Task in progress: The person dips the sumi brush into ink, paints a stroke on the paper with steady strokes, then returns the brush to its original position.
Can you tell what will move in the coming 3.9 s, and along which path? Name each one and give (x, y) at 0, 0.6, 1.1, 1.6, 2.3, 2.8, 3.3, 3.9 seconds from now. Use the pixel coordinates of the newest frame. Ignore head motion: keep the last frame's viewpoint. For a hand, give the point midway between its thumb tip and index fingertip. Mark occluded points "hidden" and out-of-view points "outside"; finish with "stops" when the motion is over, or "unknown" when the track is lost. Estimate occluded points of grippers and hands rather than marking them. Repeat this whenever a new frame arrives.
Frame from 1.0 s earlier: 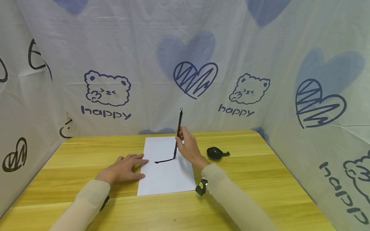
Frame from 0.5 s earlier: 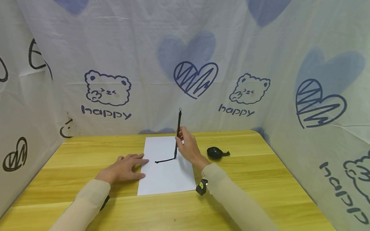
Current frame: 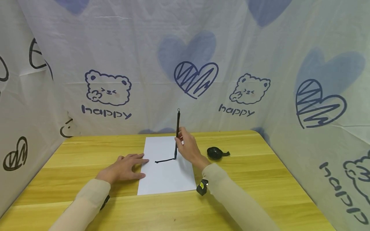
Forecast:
black sumi brush: (177, 134) (178, 134) (178, 134) (181, 129) (195, 125) (215, 127) (223, 137) (229, 153)
right hand: (174, 134) (175, 135) (175, 134) (177, 130) (191, 128) (208, 130) (218, 138) (223, 149)

